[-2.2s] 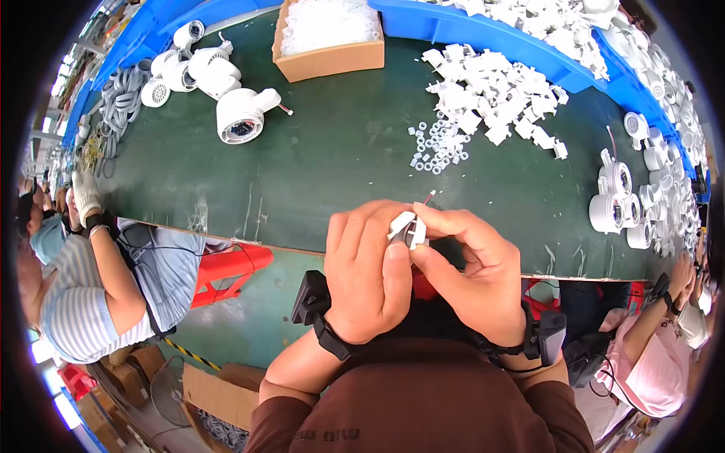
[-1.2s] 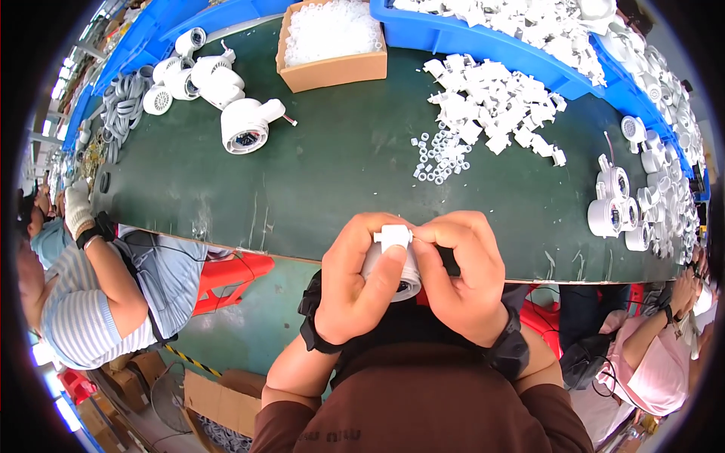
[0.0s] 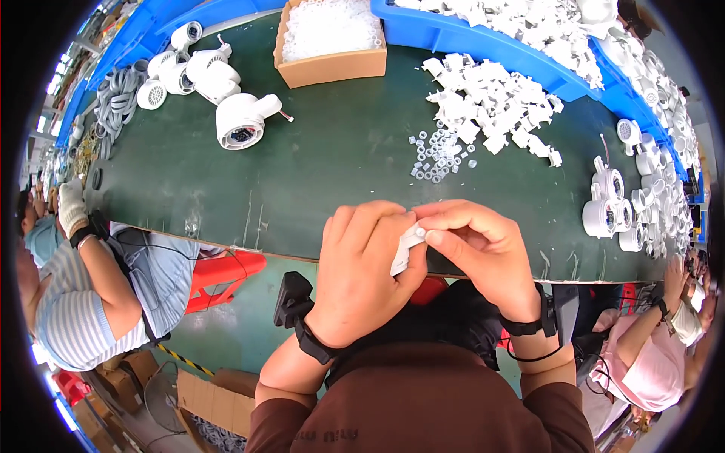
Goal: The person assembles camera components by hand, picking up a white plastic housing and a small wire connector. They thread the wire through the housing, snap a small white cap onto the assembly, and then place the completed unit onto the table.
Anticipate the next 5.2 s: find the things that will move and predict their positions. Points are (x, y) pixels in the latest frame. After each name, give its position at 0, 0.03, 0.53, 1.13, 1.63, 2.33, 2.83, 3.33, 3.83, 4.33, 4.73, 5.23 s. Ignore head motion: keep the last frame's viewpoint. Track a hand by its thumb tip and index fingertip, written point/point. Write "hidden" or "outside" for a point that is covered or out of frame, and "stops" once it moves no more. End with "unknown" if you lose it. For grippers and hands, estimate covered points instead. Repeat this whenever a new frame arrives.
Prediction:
white camera housing with wire: (403, 254) (402, 253) (398, 258) (363, 234) (252, 109) (238, 116) stops
white camera housing with wire: (599, 217) (599, 217) (599, 217) (599, 217) (590, 222) (428, 248) (427, 245) (421, 253) (420, 272) (421, 279) (402, 248) (407, 240)
small white plastic cap: hidden hidden hidden hidden hidden hidden hidden hidden (492, 186) (449, 245) (437, 252) (422, 240)
left hand: (408, 247)/(412, 219) (407, 246)/(410, 219) (409, 250)/(409, 236) (368, 231)/(369, 213) (272, 119)/(245, 69) (432, 255)/(428, 209) (419, 248)/(426, 230) (424, 247)/(424, 237) (422, 250)/(425, 244) (429, 261)/(437, 255) (403, 237)/(411, 216) (408, 252)/(410, 212)
right hand: (431, 237)/(423, 223) (429, 236)/(421, 223) (427, 228)/(421, 220) (440, 247)/(430, 231) (572, 221)/(609, 207) (451, 276)/(448, 222) (446, 246)/(445, 235) (506, 181)/(500, 164) (494, 199)/(500, 191) (458, 262)/(441, 229) (437, 272)/(431, 225) (427, 260)/(425, 217)

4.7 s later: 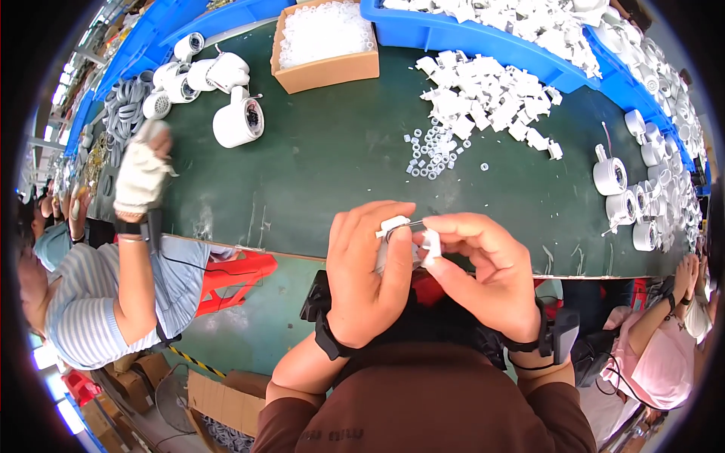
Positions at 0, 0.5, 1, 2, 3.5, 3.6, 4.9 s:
white camera housing with wire: (397, 243) (400, 235) (408, 240) (412, 254) (270, 129) stops
white camera housing with wire: (609, 176) (609, 176) (609, 176) (609, 176) (598, 176) (593, 177) (420, 249)
small white plastic cap: (432, 247) (418, 236) (407, 232) (421, 240) hidden hidden hidden
left hand: (398, 233)/(406, 212) (402, 247)/(405, 209) (415, 251)/(409, 213) (419, 249)/(418, 225) (335, 213)/(325, 181) (346, 219)/(339, 189) (424, 246)/(424, 231)
right hand: (432, 267)/(425, 220) (423, 256)/(418, 212) (411, 257)/(417, 218) (446, 242)/(437, 232) (580, 181)/(607, 164) (572, 187)/(601, 166) (438, 243)/(437, 232)

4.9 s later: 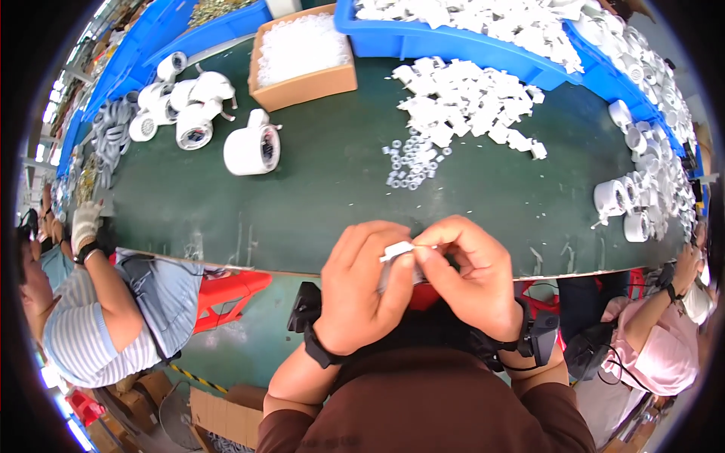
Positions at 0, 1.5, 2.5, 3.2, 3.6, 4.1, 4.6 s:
white camera housing with wire: (399, 263) (371, 251) (381, 260) (383, 256) (388, 253) (384, 260) (385, 258)
left hand: (406, 258)/(405, 243) (384, 248)/(387, 219) (388, 264)/(388, 233) (397, 255)/(397, 229) (394, 252)/(396, 228) (400, 252)/(395, 232) (398, 251)/(392, 238)
right hand: (420, 254)/(417, 243) (407, 269)/(393, 225) (394, 275)/(393, 236) (454, 180)/(453, 176) (449, 158)/(452, 153) (417, 246)/(406, 234) (418, 234)/(410, 224)

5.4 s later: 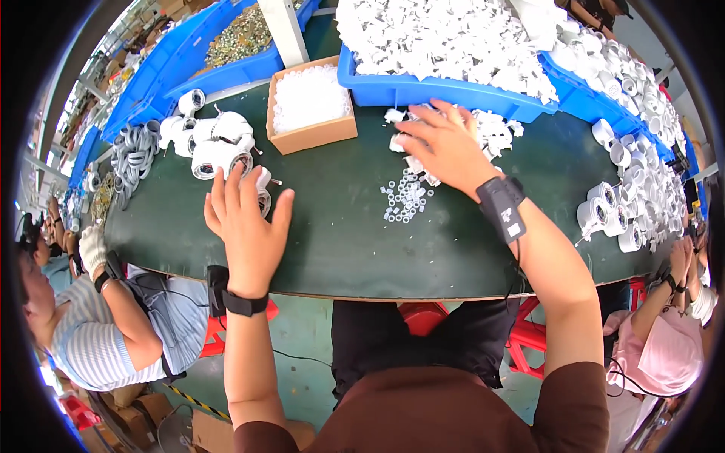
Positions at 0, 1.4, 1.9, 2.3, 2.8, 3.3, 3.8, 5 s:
white camera housing with wire: (592, 215) (592, 215) (590, 215) (553, 251) (400, 285) (403, 293) (393, 287) (389, 288)
pile of white plastic caps: (459, 142) (488, 192) (487, 180) stops
left hand: (283, 197)/(259, 172) (410, 268)/(414, 250) (409, 271)/(411, 254) (412, 273)/(417, 261) (411, 307)/(392, 248) (412, 294)/(409, 262) (394, 279)/(398, 268) (399, 278)/(399, 269)
right hand: (406, 146)/(406, 128) (476, 140)/(471, 125) (579, 213)/(596, 193) (540, 260)/(565, 220) (438, 307)/(450, 239) (424, 285)/(423, 275) (419, 279)/(421, 272) (481, 231)/(468, 218)

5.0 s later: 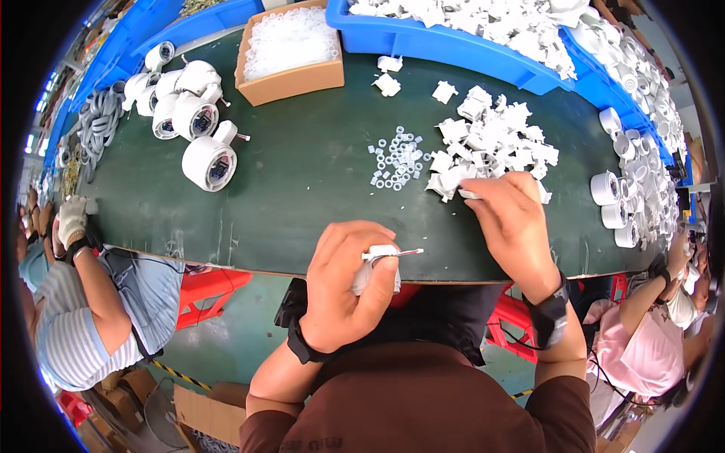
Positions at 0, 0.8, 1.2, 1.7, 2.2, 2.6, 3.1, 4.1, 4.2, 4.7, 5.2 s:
white camera housing with wire: (377, 272) (355, 251) (366, 239) (380, 246) (360, 256) (368, 258) (368, 262) (274, 207) (227, 184) (184, 135) (184, 135)
small white plastic cap: (469, 193) (400, 248) (389, 244) (383, 239) (371, 242) (381, 243) hidden hidden hidden hidden hidden
pile of white plastic caps: (493, 143) (493, 143) (493, 143) (493, 143) (493, 143) (493, 143) (493, 143) (493, 143) (493, 143) (494, 158) (501, 151)
left hand: (388, 259)/(388, 247) (370, 243)/(371, 221) (365, 245)/(371, 216) (385, 259)/(379, 223) (370, 255)/(365, 230) (378, 256)/(373, 232) (375, 260)/(370, 234) (304, 221)/(255, 179) (294, 213)/(231, 169) (320, 220)/(306, 191) (328, 232)/(332, 216)
right hand: (482, 205)/(470, 190) (403, 266)/(396, 219) (393, 269)/(385, 224) (389, 262)/(389, 228) (422, 209)/(416, 198) (413, 192)/(411, 185) (396, 255)/(381, 241) (396, 180)/(392, 169) (399, 109)/(398, 92) (438, 117)/(436, 103) (591, 173)/(614, 159)

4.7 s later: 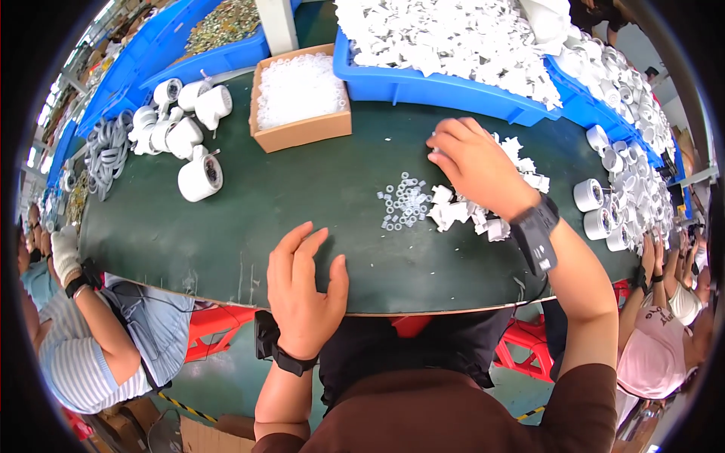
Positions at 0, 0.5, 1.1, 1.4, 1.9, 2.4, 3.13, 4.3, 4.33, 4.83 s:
white camera housing with wire: (588, 195) (594, 196) (576, 212) (409, 290) (393, 306) (378, 292) (377, 307) (388, 320) (395, 323) (397, 326)
small white plastic cap: hidden hidden hidden hidden hidden hidden hidden (446, 240) (439, 252) (406, 280)
left hand: (335, 260)/(322, 234) (343, 271)/(347, 256) (351, 278)/(355, 266) (386, 302)/(366, 253) (378, 303)/(372, 272) (362, 293)/(366, 277) (376, 295)/(373, 284) (390, 299)/(393, 290) (395, 300)/(399, 290) (376, 304)/(388, 302)
right hand: (437, 159)/(434, 146) (579, 193)/(600, 176) (538, 241)/(574, 202) (411, 319)/(400, 303) (388, 307)/(381, 295) (381, 292)/(373, 281) (461, 247)/(460, 238) (447, 255)/(451, 238) (444, 264)/(446, 242) (414, 295)/(407, 281)

